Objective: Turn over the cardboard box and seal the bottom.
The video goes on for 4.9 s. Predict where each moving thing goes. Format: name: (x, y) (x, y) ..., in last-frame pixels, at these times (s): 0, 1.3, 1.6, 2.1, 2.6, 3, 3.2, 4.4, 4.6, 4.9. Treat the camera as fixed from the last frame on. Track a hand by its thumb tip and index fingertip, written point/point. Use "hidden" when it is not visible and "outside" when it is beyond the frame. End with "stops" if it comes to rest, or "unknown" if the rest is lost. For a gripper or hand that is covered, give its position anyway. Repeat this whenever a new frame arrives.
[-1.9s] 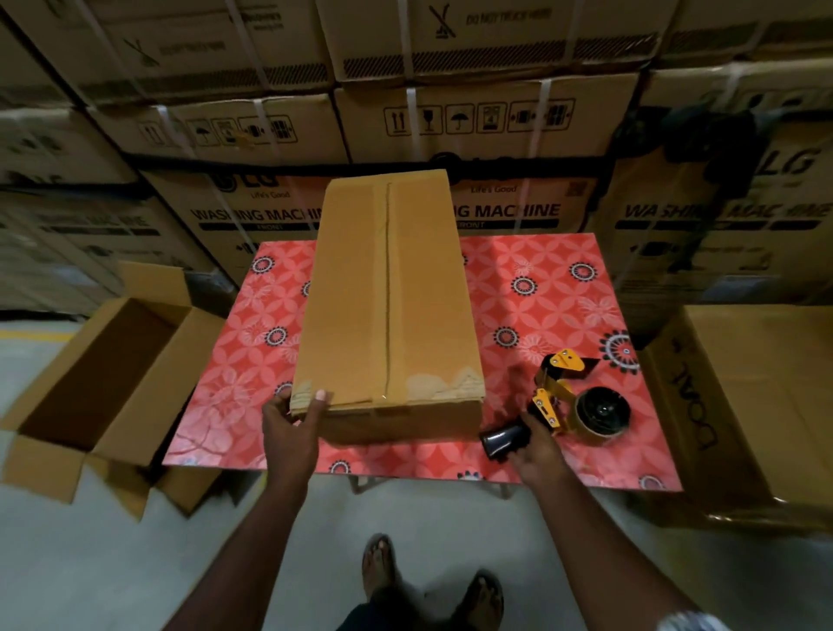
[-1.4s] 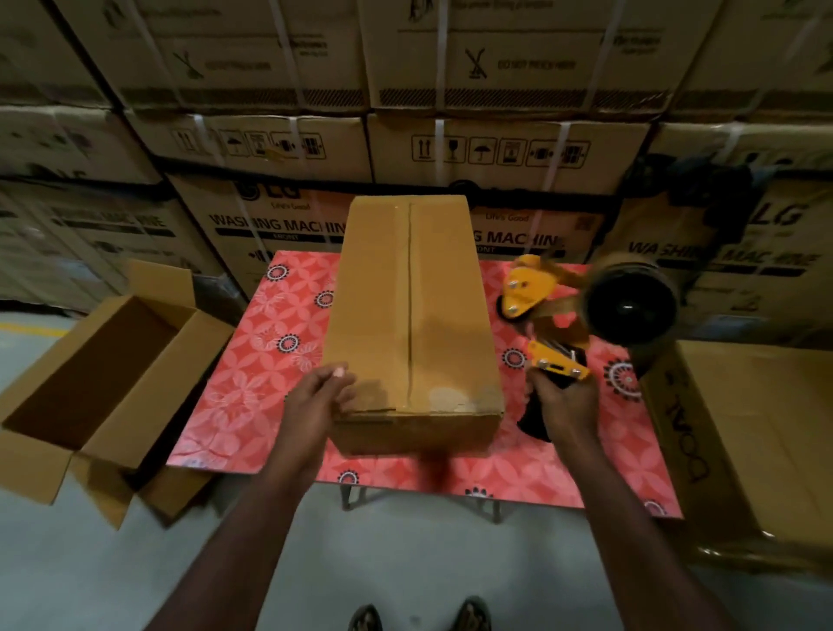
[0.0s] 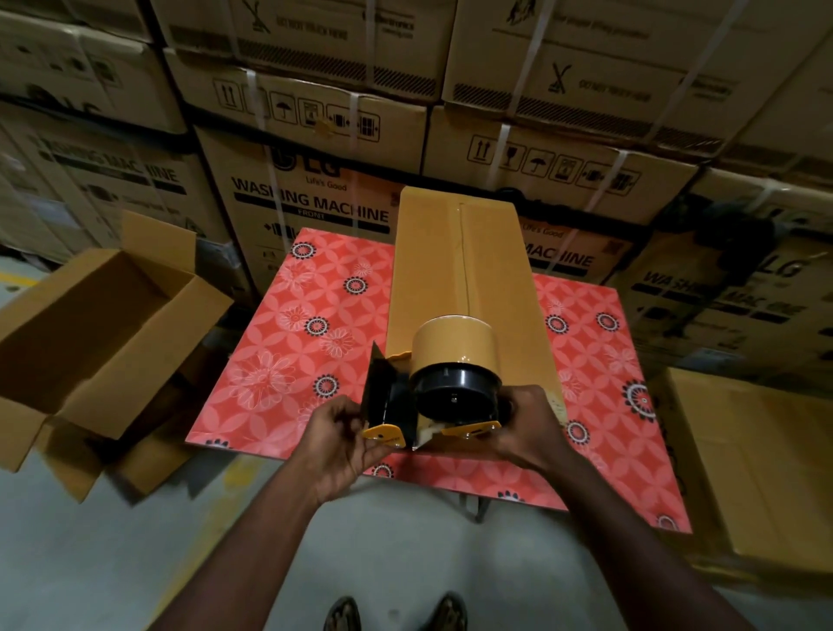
taped brown cardboard box: (466, 306) (471, 308) (470, 310) (472, 307) (476, 309) (481, 308) (484, 307) (502, 318) stops
yellow and black tape dispenser: (440, 390) (432, 386) (433, 387) (431, 387) (523, 398) (521, 393) (553, 398) (633, 418) (634, 423) (604, 425)
left hand: (364, 408)/(381, 409) (376, 431)/(388, 434) (371, 416)/(381, 407) (379, 400)/(388, 392) (387, 388)/(397, 384) (453, 439)/(451, 410) (456, 439)/(460, 402) (544, 440)/(544, 412) (548, 436)/(546, 412) (547, 430)/(543, 411)
right hand: (454, 426)/(474, 421) (480, 407)/(494, 404) (484, 407)/(498, 406) (480, 410)/(490, 405) (557, 418)/(570, 420) (549, 420)/(569, 424) (583, 419)/(597, 423) (665, 438)/(674, 437) (665, 456)/(678, 442) (625, 451)/(632, 446)

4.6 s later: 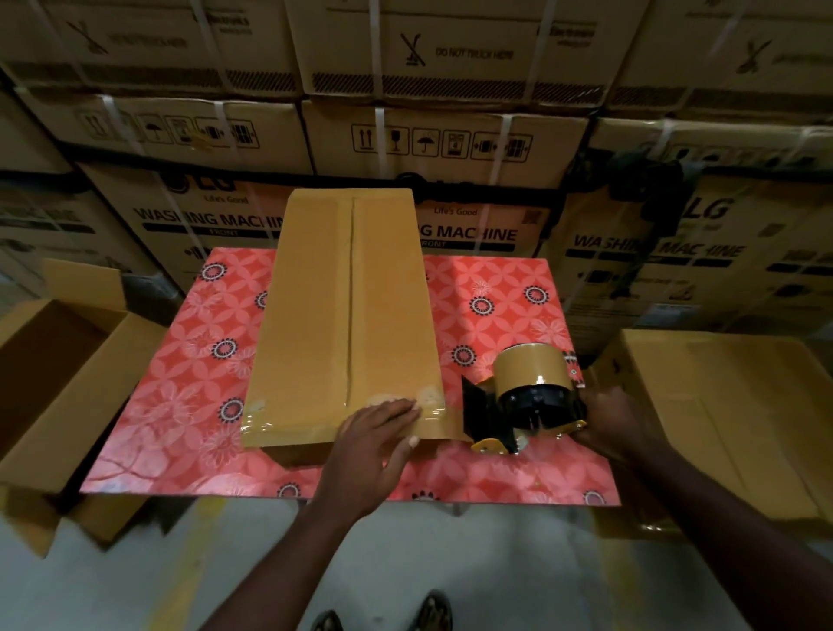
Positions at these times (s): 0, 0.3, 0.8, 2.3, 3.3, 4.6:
yellow and black tape dispenser: (525, 403) (496, 410) (503, 419) (521, 412) stops
left hand: (414, 436)/(419, 408) (415, 428)/(418, 407) (413, 427)/(420, 406) (411, 423)/(420, 410) (407, 428)/(413, 414) (331, 431)/(336, 418)
right hand: (566, 432)/(578, 416) (529, 433)/(537, 426) (520, 453)/(537, 460) (454, 413)/(450, 387) (431, 416)/(419, 398) (363, 420)/(362, 398)

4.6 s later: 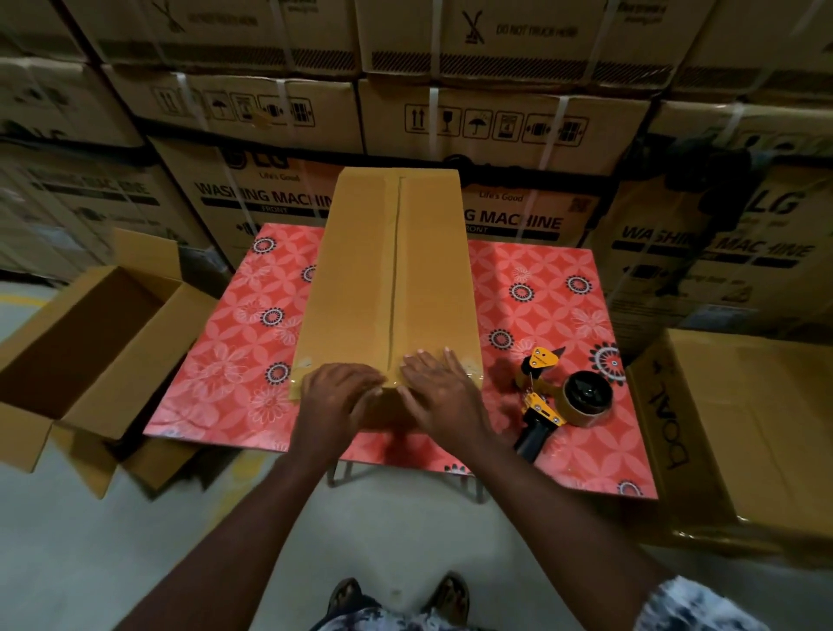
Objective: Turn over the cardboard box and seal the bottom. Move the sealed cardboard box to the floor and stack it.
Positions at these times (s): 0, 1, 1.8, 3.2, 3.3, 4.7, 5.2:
taped brown cardboard box: (393, 286) (383, 282) (375, 283) (381, 292) (382, 309) (392, 315) (413, 298)
left hand: (374, 392)/(379, 381) (323, 394)/(334, 377) (297, 391)/(279, 373) (312, 350)/(305, 330) (307, 374)/(296, 346) (331, 270)/(340, 276) (342, 245)/(352, 253)
right hand: (405, 384)/(405, 365) (371, 397)/(360, 365) (314, 390)/(313, 362) (439, 354)/(481, 334) (436, 376)/(476, 351) (447, 273)/(449, 276) (473, 241)/(475, 258)

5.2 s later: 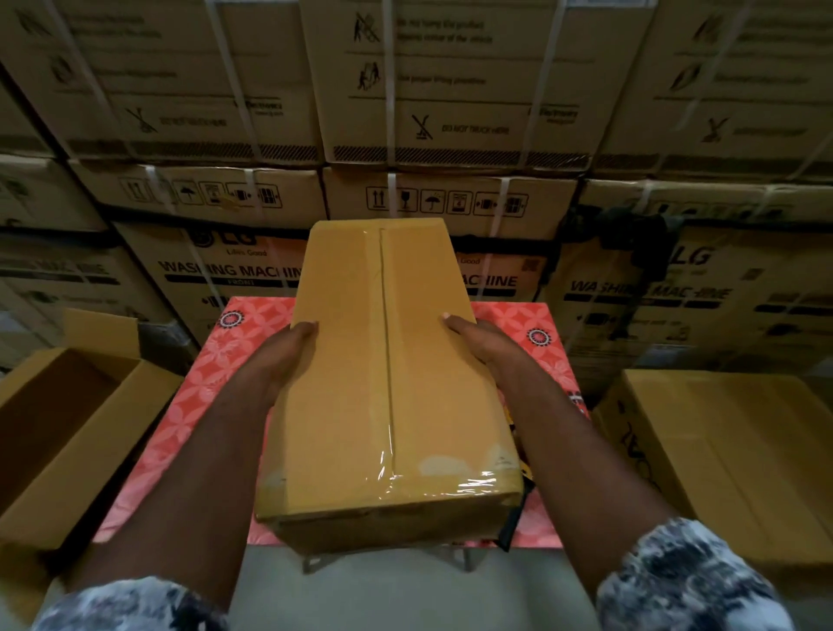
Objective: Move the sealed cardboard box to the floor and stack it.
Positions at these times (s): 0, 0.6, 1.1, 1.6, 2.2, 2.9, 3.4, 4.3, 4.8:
taped brown cardboard box: (387, 371) (428, 369) (483, 416) (588, 425) (736, 470) (749, 467) (745, 457) (729, 461) (716, 462)
left hand: (315, 326)/(325, 330) (369, 331)/(370, 343) (456, 383)/(449, 391) (637, 398)/(603, 403) outside/(815, 443) outside/(800, 419) (816, 409)/(768, 412) (774, 423)/(765, 428) (747, 422)/(725, 428)
right hand: (439, 314)/(442, 328) (516, 323)/(514, 342) (610, 369)/(604, 376) (780, 388)/(754, 398) outside outside outside outside outside

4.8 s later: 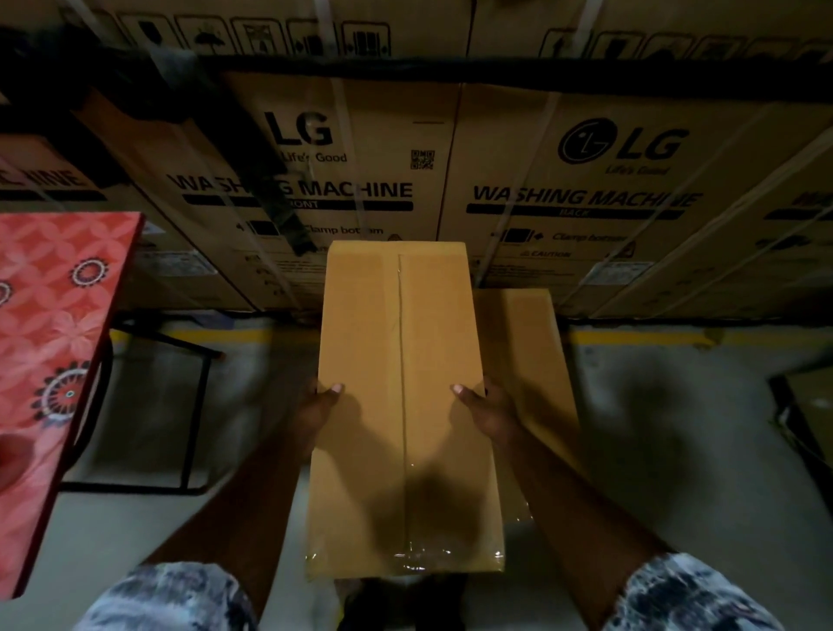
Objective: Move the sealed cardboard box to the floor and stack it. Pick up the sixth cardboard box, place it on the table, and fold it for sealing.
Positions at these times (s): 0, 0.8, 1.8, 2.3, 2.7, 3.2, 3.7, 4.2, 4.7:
taped brown cardboard box: (402, 401) (407, 401) (415, 380) (432, 366) (432, 366) (432, 366) (432, 366) (432, 366) hidden
left hand: (339, 385)/(332, 388) (349, 381)/(332, 389) (330, 431)/(324, 424) (252, 541)/(247, 505) outside/(192, 622) outside outside outside outside
right hand: (454, 390)/(464, 379) (455, 379)/(474, 379) (404, 435)/(439, 397) (291, 537)/(330, 482) outside/(268, 599) outside outside outside outside

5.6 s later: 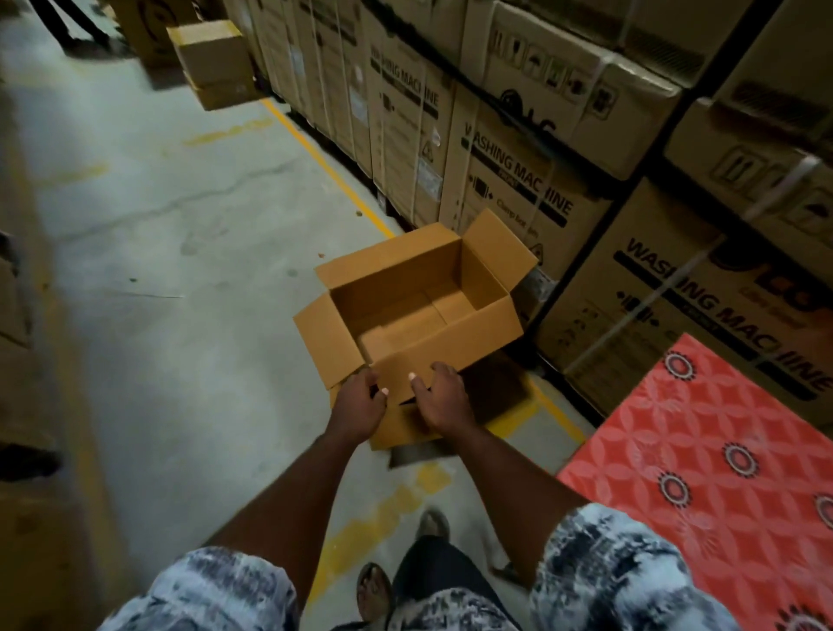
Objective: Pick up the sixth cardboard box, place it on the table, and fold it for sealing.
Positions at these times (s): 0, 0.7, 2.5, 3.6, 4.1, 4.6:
open empty cardboard box: (410, 306) (410, 306) (416, 307) (415, 306) (435, 334) (582, 486)
left hand: (383, 391)/(379, 380) (391, 281)/(385, 273) (373, 281)/(379, 278) (358, 264)/(367, 261) (384, 260)/(393, 256) (531, 367)/(537, 355)
right hand: (412, 374)/(433, 366) (429, 286)/(444, 295) (430, 344)/(448, 345) (458, 348)/(469, 351) (508, 391)/(519, 398) outside

